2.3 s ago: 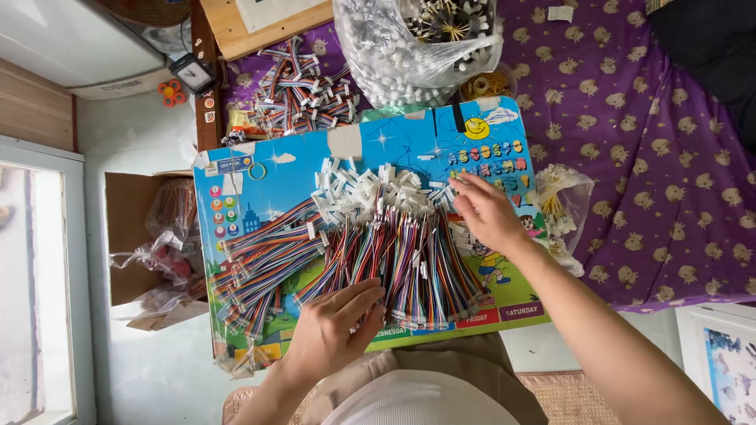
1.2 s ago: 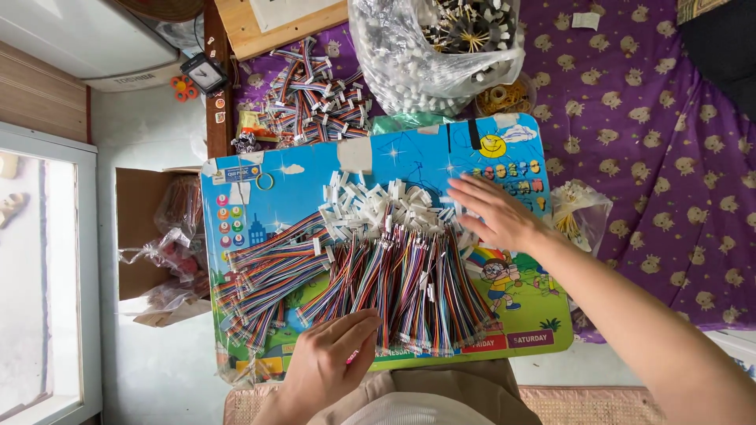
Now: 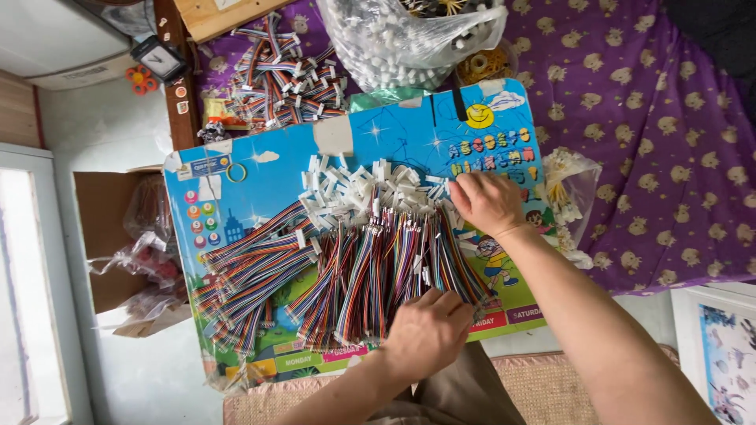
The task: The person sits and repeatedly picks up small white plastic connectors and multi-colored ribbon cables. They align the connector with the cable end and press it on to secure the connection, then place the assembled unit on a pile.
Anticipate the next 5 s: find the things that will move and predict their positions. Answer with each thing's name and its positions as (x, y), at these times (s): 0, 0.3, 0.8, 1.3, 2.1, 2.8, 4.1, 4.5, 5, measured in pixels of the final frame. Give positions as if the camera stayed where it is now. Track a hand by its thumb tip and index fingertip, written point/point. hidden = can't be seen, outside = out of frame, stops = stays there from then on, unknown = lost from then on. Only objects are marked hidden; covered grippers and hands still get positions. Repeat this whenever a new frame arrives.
handful of white plastic connectors: hidden hidden (558, 198) (519, 332) (519, 336) (516, 349) (545, 347) (560, 329) (521, 315)
multi-colored ribbon cable: hidden hidden (459, 251) (466, 291) (440, 290) (422, 293) outside outside (440, 393)
left hand: (469, 315)/(464, 316) (475, 318)/(479, 309) (477, 321)/(470, 314) (468, 333)/(476, 320) (457, 304)/(473, 296) (409, 261)/(429, 261) (513, 381)/(504, 414) (526, 372)/(519, 393) (475, 340)/(480, 338)
right hand: (451, 182)/(461, 189) (453, 189)/(467, 196) (551, 177)/(547, 198) (512, 298)/(469, 326) (466, 352)/(478, 368) (465, 364)/(477, 388) (486, 306)/(496, 348) (481, 335)/(473, 349) (503, 281)/(460, 278)

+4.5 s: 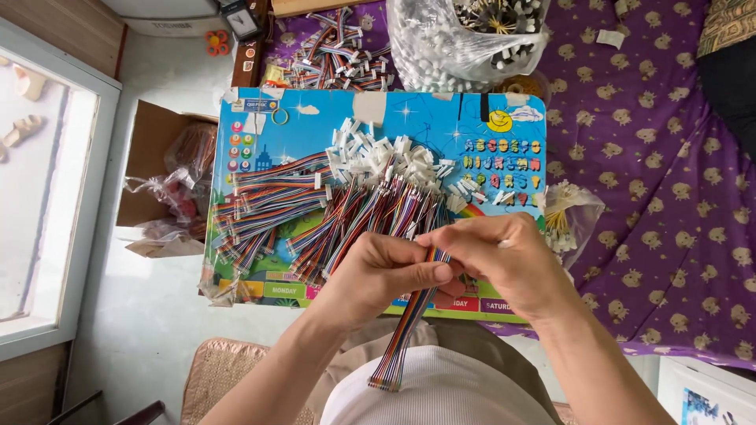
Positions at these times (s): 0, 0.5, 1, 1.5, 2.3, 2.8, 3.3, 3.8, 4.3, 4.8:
handful of white plastic connectors: (504, 244) (481, 254) (479, 270) (501, 279) (500, 279) (495, 283) (485, 275) (482, 276) (488, 274) (491, 279)
multi-colored ribbon cable: (409, 319) (393, 287) (398, 301) (377, 304) (377, 296) (373, 294) (373, 295) (367, 302) (363, 297) (375, 293)
small white plastic connector: hidden hidden (434, 255) (448, 274) (449, 278) (445, 281) (442, 274) (440, 277) (442, 273) (446, 275)
left hand: (466, 266)/(457, 286) (433, 247)/(439, 253) (437, 289)/(440, 288) (432, 295)/(435, 296) (437, 294)/(436, 296) (431, 296)/(433, 294) (429, 287)/(430, 292) (433, 290)/(438, 298) (432, 277)/(439, 292) (421, 266)/(430, 273)
right hand: (439, 236)/(430, 254) (473, 219)/(438, 216) (444, 261)/(428, 245) (459, 279)/(446, 267) (460, 282)/(447, 269) (451, 285)/(441, 269) (441, 274)/(436, 267) (443, 280)/(438, 272) (445, 277)/(440, 268) (452, 279)/(444, 269)

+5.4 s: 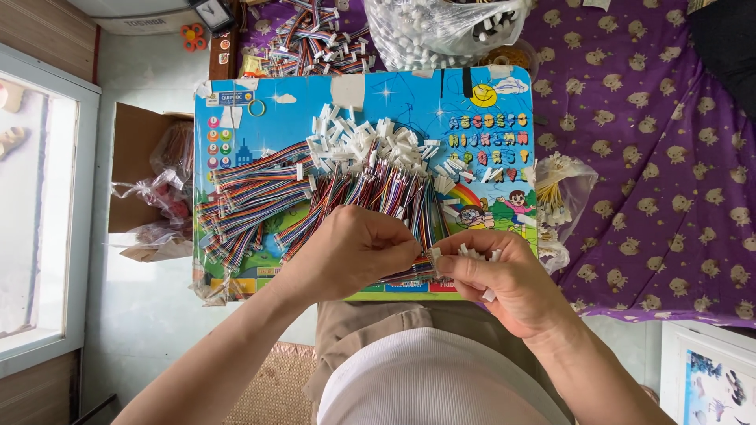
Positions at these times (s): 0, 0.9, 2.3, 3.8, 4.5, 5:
handful of white plastic connectors: (480, 261) (472, 257) (482, 245) (494, 256) hidden hidden
multi-colored ribbon cable: (372, 280) (345, 274) (358, 241) (250, 188) hidden hidden
multi-colored ribbon cable: hidden hidden hidden (444, 231) (454, 218) (444, 181)
small white plastic connector: (435, 260) (431, 261) (442, 239) hidden hidden hidden
left hand: (405, 250)/(407, 264) (415, 265)/(417, 279) (434, 255)/(425, 242) (329, 186)/(325, 177) (457, 233)/(478, 238) (475, 246)/(470, 266)
right hand: (439, 266)/(431, 256) (432, 265)/(426, 256) (445, 246)/(439, 235) (469, 252)/(473, 266) (467, 252)/(464, 253) (453, 258)/(462, 278)

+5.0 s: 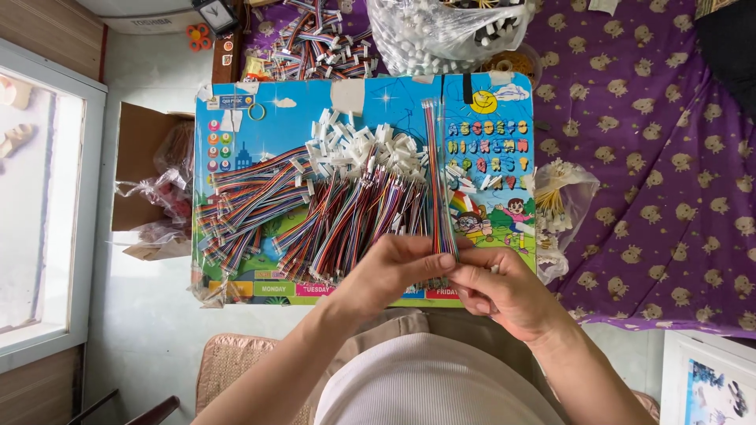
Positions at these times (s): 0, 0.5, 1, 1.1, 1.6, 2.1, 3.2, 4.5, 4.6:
handful of white plastic connectors: hidden hidden hidden (501, 232) (484, 296) (501, 250) (470, 284) (480, 265) (479, 263)
multi-colored ribbon cable: (438, 189) (396, 228) (406, 292) (404, 299) (391, 273) (387, 292) (375, 300) (363, 290) (362, 290)
small white plastic connector: hidden hidden hidden hidden (463, 206) hidden (430, 260) (435, 267) (433, 267)
left hand: (466, 257)/(462, 276) (371, 168)/(390, 164) (456, 259)/(438, 281) (446, 266)/(436, 278) (438, 244)/(442, 251) (445, 250)/(449, 257) (425, 282)/(429, 288) (419, 284)/(417, 287) (418, 284)/(416, 286)
right hand: (446, 266)/(455, 287) (425, 297)/(412, 306) (448, 218)/(432, 222) (435, 223)/(424, 228) (462, 217)/(452, 259) (456, 226)/(441, 239) (436, 267)/(424, 252) (442, 272)/(434, 263) (440, 271)/(433, 263)

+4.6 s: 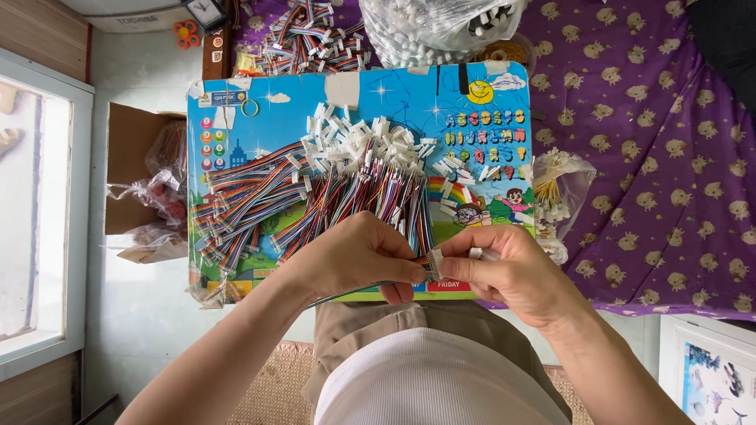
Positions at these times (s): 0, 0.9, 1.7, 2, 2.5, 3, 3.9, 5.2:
handful of white plastic connectors: (482, 256) (474, 255) (469, 248) (473, 243) (478, 243) (476, 246) (465, 252) (475, 244)
multi-colored ribbon cable: (366, 287) (358, 279) (400, 256) (375, 255) (383, 257) (403, 254) (401, 257) (389, 248)
small white plastic connector: (436, 262) (430, 258) (423, 247) (427, 243) (434, 245) (433, 246) (426, 254) (435, 247)
left hand: (422, 279)/(420, 282) (415, 261)/(412, 280) (413, 263)/(417, 279) (400, 231)/(408, 247) (406, 230)/(414, 244) (409, 245)/(413, 262) (415, 248)/(407, 271) (414, 254)/(404, 259)
right hand: (444, 266)/(436, 258) (429, 264)/(428, 257) (422, 247)/(417, 240) (430, 248)/(424, 238) (439, 252)/(431, 240) (430, 247)/(426, 240) (424, 256)/(423, 252) (438, 253)/(431, 246)

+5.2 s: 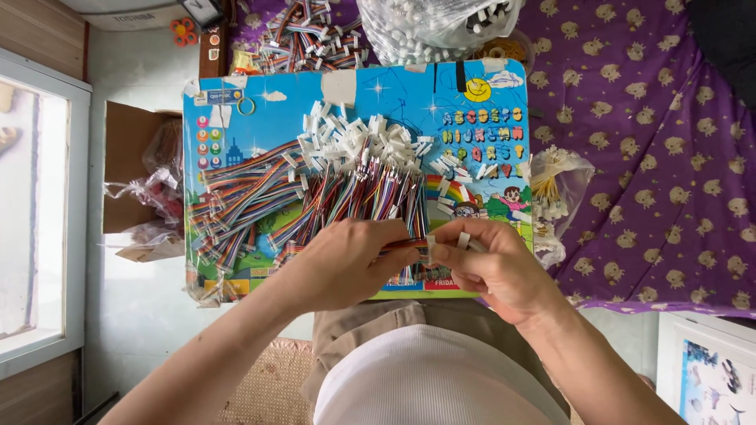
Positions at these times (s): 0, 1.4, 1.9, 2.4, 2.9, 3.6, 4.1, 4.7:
handful of white plastic connectors: (470, 243) (463, 246) (465, 245) (462, 243) (474, 268) (487, 295) (518, 313) (486, 282)
multi-colored ribbon cable: (384, 248) (385, 249) (381, 250) (345, 250) (243, 189) hidden hidden hidden
multi-colored ribbon cable: hidden hidden hidden hidden (423, 225) (426, 227) (455, 208) (424, 216)
left hand: (409, 254)/(399, 258) (406, 251)/(404, 259) (408, 246)/(409, 259) (408, 238)/(410, 245) (322, 187)/(322, 172) (442, 271)/(440, 261) (429, 253)/(460, 245) (436, 222)/(452, 224)
right hand: (434, 253)/(426, 245) (427, 258)/(422, 248) (432, 253)/(427, 244) (423, 249)/(421, 246) (428, 260)/(437, 270) (446, 252)/(446, 265) (473, 282)/(461, 280) (449, 287)/(456, 302)

